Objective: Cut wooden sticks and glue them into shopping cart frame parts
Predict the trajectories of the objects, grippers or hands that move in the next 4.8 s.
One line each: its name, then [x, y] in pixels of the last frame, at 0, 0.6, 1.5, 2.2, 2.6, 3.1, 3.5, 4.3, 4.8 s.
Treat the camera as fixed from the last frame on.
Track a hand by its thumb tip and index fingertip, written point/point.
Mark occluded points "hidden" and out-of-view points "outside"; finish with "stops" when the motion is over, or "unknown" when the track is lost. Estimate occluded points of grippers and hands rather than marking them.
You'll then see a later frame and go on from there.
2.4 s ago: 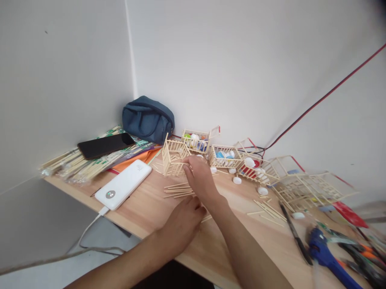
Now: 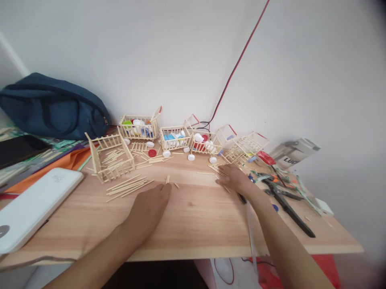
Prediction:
short wooden stick: [166, 181] [166, 182] [166, 183] [165, 184] [165, 184] [166, 183] [166, 184] [162, 196] [165, 192]
short wooden stick: [168, 181] [168, 182] [168, 183] [167, 183] [167, 183] [168, 183] [168, 184] [164, 196] [167, 192]
bunch of short wooden sticks: [215, 169] [213, 173] [218, 172] [148, 158] [154, 161] stops
bunch of long wooden sticks: [128, 186] [128, 186] [128, 186] [128, 186] [128, 186] [128, 186] [128, 186] [141, 179] [140, 177]
left hand: [168, 193]/[168, 197] [167, 194]/[168, 198] [160, 198]/[167, 199] [164, 197]/[169, 197] [160, 200]/[167, 199] [161, 199]/[168, 198] [162, 200]/[169, 196] [134, 185]/[134, 190] [136, 172]/[138, 168]
right hand: [221, 179]/[220, 169] [217, 178]/[216, 178] [222, 173]/[221, 175] [158, 158]/[153, 158] [203, 169]/[198, 167] [201, 168]/[201, 171] [189, 166]/[190, 168] [173, 175]/[170, 174] [165, 214]/[158, 203]

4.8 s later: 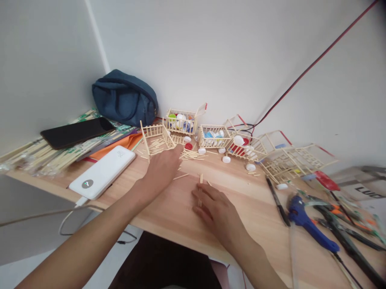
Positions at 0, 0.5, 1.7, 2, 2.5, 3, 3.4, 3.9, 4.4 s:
short wooden stick: [200, 186] [202, 194] [207, 196] [204, 196] [202, 197] [202, 197] [201, 194] [196, 187] [192, 183]
short wooden stick: [201, 186] [204, 194] stops
long thin wooden stick: [180, 176] [186, 177] [216, 182] [217, 179] [217, 182] [213, 184] [208, 179] [201, 179] [201, 179]
bunch of long wooden sticks: [177, 166] [176, 164] [165, 171] stops
left hand: [177, 161]/[178, 158] [179, 179]/[177, 184] [210, 177]/[210, 180] [206, 180]/[205, 184] [209, 179]/[208, 183] [209, 182]/[209, 185] [202, 197]/[205, 199] [191, 201]/[190, 205] [191, 197]/[191, 204]
right hand: [198, 206]/[192, 194] [218, 197]/[210, 190] [211, 202]/[205, 192] [211, 201]/[205, 192] [221, 196]/[217, 198] [219, 189]/[216, 185] [220, 186]/[218, 189] [213, 184]/[211, 187] [213, 185]/[211, 186]

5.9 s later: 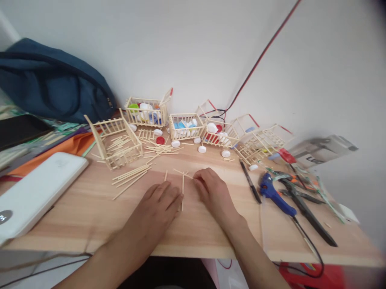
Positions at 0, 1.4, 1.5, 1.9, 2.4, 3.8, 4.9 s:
short wooden stick: [165, 178] [163, 179] [163, 178] [164, 178] [164, 180] [162, 192] [162, 192]
long thin wooden stick: [183, 174] [174, 175] stops
left hand: [176, 207]/[183, 198] [160, 196]/[168, 191] [160, 196]/[168, 190] [159, 196]/[168, 187] [161, 195]/[168, 186] [158, 172]/[164, 172] [167, 174]/[166, 179]
right hand: [197, 181]/[195, 183] [188, 176]/[185, 178] [187, 177]/[184, 178] [186, 177]/[184, 178] [185, 177]/[183, 178] [199, 172]/[195, 173] [190, 177]/[188, 179]

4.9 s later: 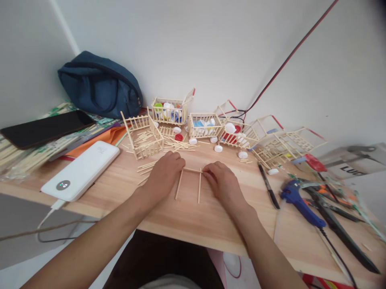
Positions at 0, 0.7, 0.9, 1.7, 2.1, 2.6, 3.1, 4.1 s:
blue hot glue gun: [296, 198] [296, 198] [294, 195] [357, 198] [236, 176] [233, 180] stops
long thin wooden stick: [192, 170] [193, 168] [195, 167] [193, 160] [190, 162] [186, 162] stops
left hand: [185, 167]/[183, 172] [184, 166]/[182, 173] [183, 165]/[182, 171] [181, 164]/[180, 169] [179, 163]/[183, 165] [195, 194]/[196, 195] stops
right hand: [206, 172]/[203, 174] [310, 211]/[313, 206] [302, 206]/[304, 201] [331, 199]/[304, 193] [235, 181]/[228, 191] [233, 182]/[227, 197] [229, 185]/[228, 201] [227, 185]/[227, 201]

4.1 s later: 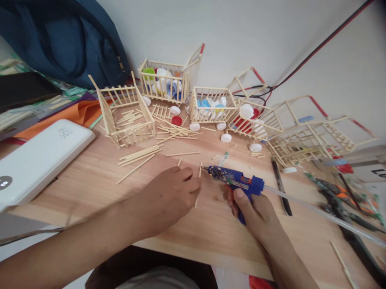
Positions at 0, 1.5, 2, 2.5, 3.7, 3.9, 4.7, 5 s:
blue hot glue gun: [239, 181] [239, 183] [257, 179] stops
long thin wooden stick: [183, 154] [183, 154] [192, 153] [188, 151] [197, 166] stops
left hand: [191, 196]/[192, 196] [193, 195]/[192, 195] [184, 165]/[191, 166] [171, 151]/[175, 155] [183, 161]/[184, 166] [182, 161]/[184, 167] [182, 162]/[183, 168] [182, 162]/[187, 165]
right hand: [234, 190]/[231, 205] [234, 190]/[235, 209] [260, 186]/[247, 202] [262, 184]/[246, 197] [265, 182]/[244, 191] [264, 182]/[243, 190] [266, 184]/[243, 191] [264, 183]/[240, 188]

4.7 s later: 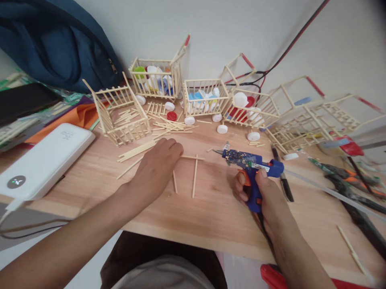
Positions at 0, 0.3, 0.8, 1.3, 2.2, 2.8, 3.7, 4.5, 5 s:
blue hot glue gun: [252, 165] [252, 165] [251, 164] [252, 164] [252, 155] [231, 152] [226, 154] stops
short wooden stick: [175, 181] [175, 181] [175, 181] [175, 181] [173, 174] [169, 174] stops
left hand: [177, 155]/[179, 161] [177, 155]/[183, 157] [186, 167]/[193, 168] [186, 161]/[196, 161] [175, 178]/[177, 182] [174, 178]/[174, 185] [162, 158]/[168, 162] [160, 156]/[164, 163] [170, 161]/[174, 165]
right hand: [259, 169]/[239, 179] [258, 169]/[237, 177] [258, 169]/[238, 179] [258, 170]/[242, 184] [233, 166]/[234, 172] [218, 162]/[220, 158] [210, 163]/[213, 172] [217, 162]/[214, 172] [216, 163]/[213, 173]

